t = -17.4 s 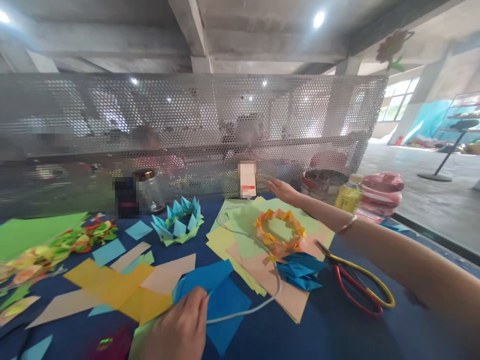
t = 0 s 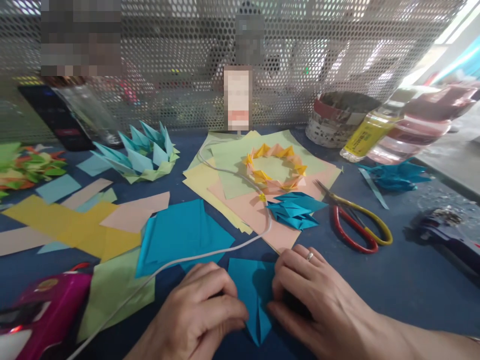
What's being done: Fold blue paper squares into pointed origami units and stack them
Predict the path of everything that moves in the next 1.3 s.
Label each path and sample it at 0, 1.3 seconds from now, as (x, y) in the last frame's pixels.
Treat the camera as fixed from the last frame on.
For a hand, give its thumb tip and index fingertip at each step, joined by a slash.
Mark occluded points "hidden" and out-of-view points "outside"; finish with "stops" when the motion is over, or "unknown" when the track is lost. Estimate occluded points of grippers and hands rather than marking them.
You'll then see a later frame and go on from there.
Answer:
left hand: (246, 302)/(248, 315) (238, 295)/(246, 292)
right hand: (271, 297)/(282, 306) (263, 302)/(278, 305)

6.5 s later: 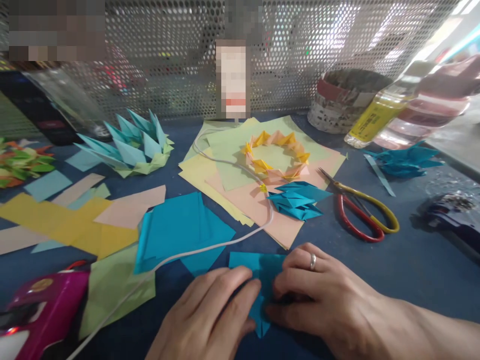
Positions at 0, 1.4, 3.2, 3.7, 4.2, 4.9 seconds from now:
blue origami paper square: (259, 282) (258, 282) hidden (263, 303) (264, 310) (261, 310)
left hand: (243, 305)/(259, 286) (230, 280)/(236, 247) unknown
right hand: (289, 305)/(268, 324) (271, 332)/(270, 337) (300, 253)/(271, 249) (303, 311)/(297, 340) (296, 311)/(289, 333) (292, 306)/(290, 326)

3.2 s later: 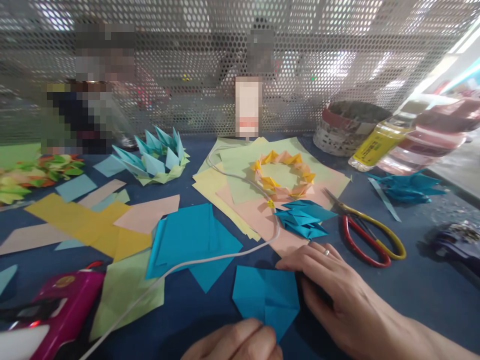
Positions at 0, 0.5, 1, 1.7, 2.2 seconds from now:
right hand: (305, 272)/(277, 266) (308, 331)/outside (302, 329)/(294, 355) (297, 326)/(294, 349) (296, 326)/(299, 354)

